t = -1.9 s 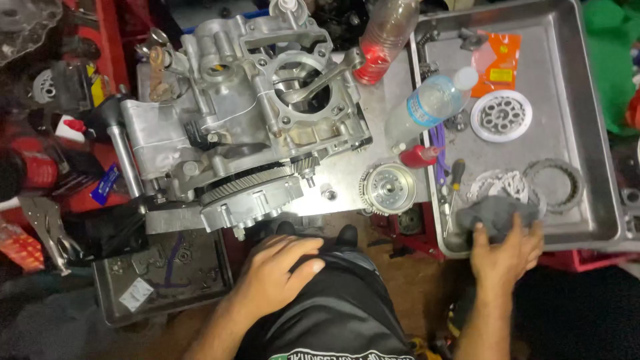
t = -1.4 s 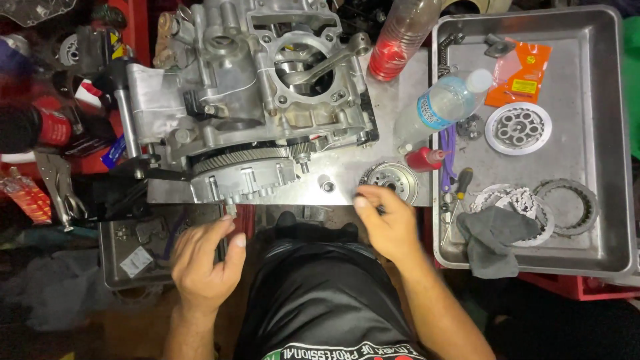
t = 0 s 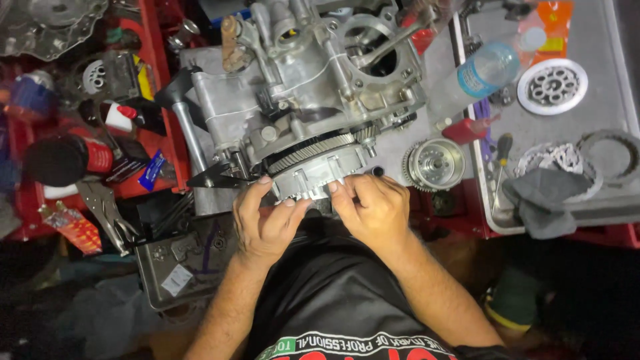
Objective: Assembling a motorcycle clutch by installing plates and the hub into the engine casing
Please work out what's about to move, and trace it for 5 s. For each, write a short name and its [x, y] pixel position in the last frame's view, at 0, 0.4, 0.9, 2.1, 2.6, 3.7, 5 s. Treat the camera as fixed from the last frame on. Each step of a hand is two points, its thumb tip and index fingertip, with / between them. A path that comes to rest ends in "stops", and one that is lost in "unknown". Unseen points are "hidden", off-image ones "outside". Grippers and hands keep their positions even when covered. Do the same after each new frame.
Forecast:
stack of olive clutch friction plates: [607, 157] [607, 157] [607, 157] [607, 157] [607, 157] [616, 151] [620, 152]
left hand: [307, 200]/[290, 201] [305, 196]/[298, 196] [309, 197]/[296, 199] [305, 217]/[287, 217] [346, 243]/[335, 226] [405, 257]/[395, 238] [411, 258]/[399, 239]
right hand: [332, 183]/[348, 196] [336, 180]/[350, 192] [338, 181]/[349, 191] [387, 215]/[391, 217] [445, 268]/[435, 254] [592, 175]/[594, 161] [588, 180]/[604, 168]

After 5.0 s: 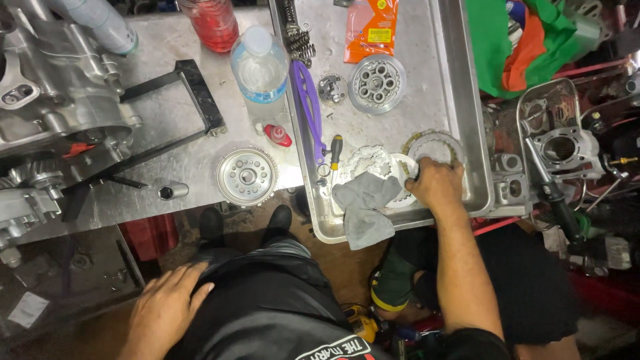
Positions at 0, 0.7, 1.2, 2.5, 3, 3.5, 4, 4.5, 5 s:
gray rag: [365, 206] [365, 206] [365, 206] [456, 144] [382, 139] [376, 150] stops
stack of olive clutch friction plates: [434, 155] [439, 156] [445, 169] [435, 255] [420, 252] [320, 274] outside outside outside
stack of steel clutch plates: [378, 170] [378, 170] [360, 163] [455, 117] [392, 168] [289, 267] outside outside outside
left hand: [211, 287]/[202, 265] [252, 264]/[253, 240] [377, 151]/[387, 141] [464, 129]/[446, 130] [400, 184]/[396, 180] [277, 268]/[292, 273] outside outside outside
right hand: [408, 184]/[423, 171] [415, 174]/[427, 155] [454, 180]/[467, 159] [450, 269]/[469, 261] [431, 270]/[462, 256] [291, 310]/[341, 276] outside outside outside

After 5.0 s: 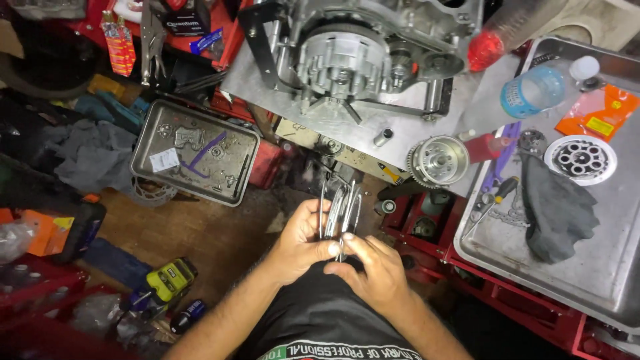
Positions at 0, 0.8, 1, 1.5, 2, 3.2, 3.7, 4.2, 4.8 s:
stack of olive clutch friction plates: [339, 212] [374, 242] [379, 245] [399, 250] [386, 241] [366, 255] [475, 283] [516, 280] [544, 269]
stack of steel clutch plates: [322, 205] [352, 228] [358, 230] [376, 236] [365, 229] [356, 237] [458, 253] [482, 247] [520, 242]
single steel clutch plate: [356, 210] [546, 219] [549, 225] [538, 222] stops
left hand: [338, 248]/[332, 210] [347, 252]/[349, 237] [354, 254]/[356, 241] [379, 262]/[380, 248] [369, 249]/[369, 230] [357, 237]/[364, 234] [481, 250]/[481, 247] [512, 240]/[509, 237] [538, 230]/[539, 222]
right hand: [328, 269]/[350, 238] [493, 226]/[514, 203] [509, 235]/[528, 216] [449, 253]/[433, 232] [417, 239]/[417, 223] [386, 264]/[388, 259] [504, 302]/[503, 296] [549, 300]/[548, 289] [566, 287]/[571, 279]

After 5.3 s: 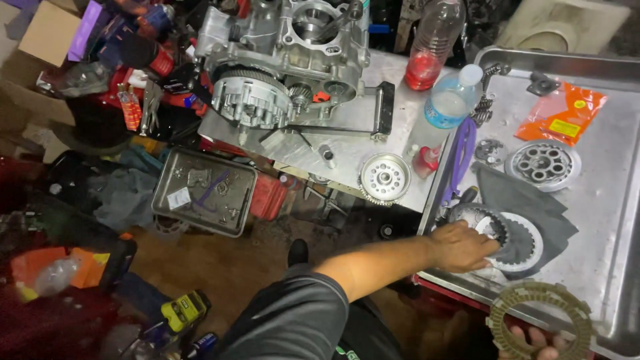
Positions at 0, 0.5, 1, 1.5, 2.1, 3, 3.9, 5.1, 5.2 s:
stack of olive clutch friction plates: [540, 323] [529, 308] [504, 247] [496, 248] stops
left hand: [489, 267]/[485, 251] [471, 271]/[480, 259] [337, 265]/[345, 247] [250, 228]/[260, 215] [202, 236]/[208, 227] [202, 227]/[210, 226] [195, 218]/[196, 219] [207, 217]/[209, 218] [207, 216]/[208, 218]
right hand: [547, 330]/[560, 318] [547, 324]/[569, 307] [526, 253]/[538, 251] [385, 279]/[389, 274] [277, 300]/[292, 288] [286, 260]/[295, 254] [279, 310]/[286, 300] unknown

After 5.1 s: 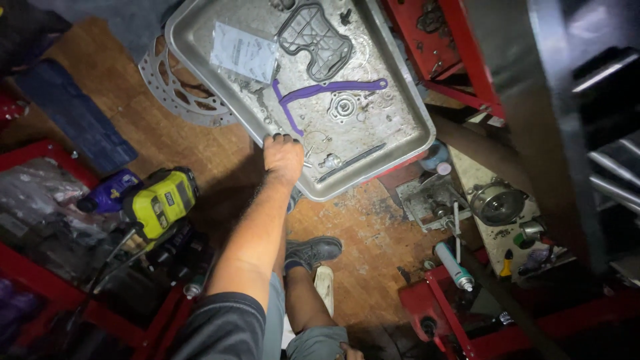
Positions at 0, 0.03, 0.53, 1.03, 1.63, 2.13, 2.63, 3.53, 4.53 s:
left hand: [294, 146]/[294, 149] [295, 146]/[295, 148] [298, 139]/[297, 141] [319, 190]/[307, 183] outside outside outside outside outside

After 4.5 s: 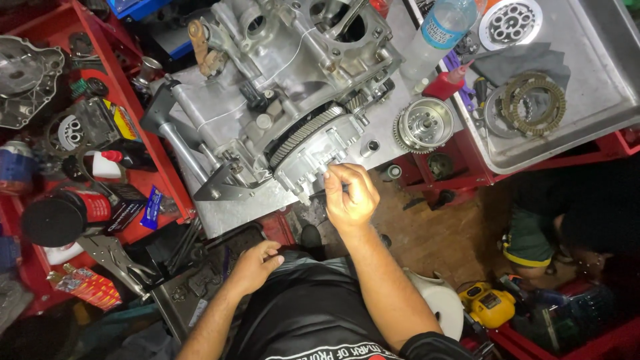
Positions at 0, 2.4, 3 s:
round silver clutch hub with holes: [511, 24] outside [469, 165]
left hand: [280, 259]/[280, 247] [423, 218]/[407, 206] [474, 218]/[439, 134]
right hand: [329, 172]/[331, 170] [582, 21]/[578, 22] [504, 198]/[482, 182]

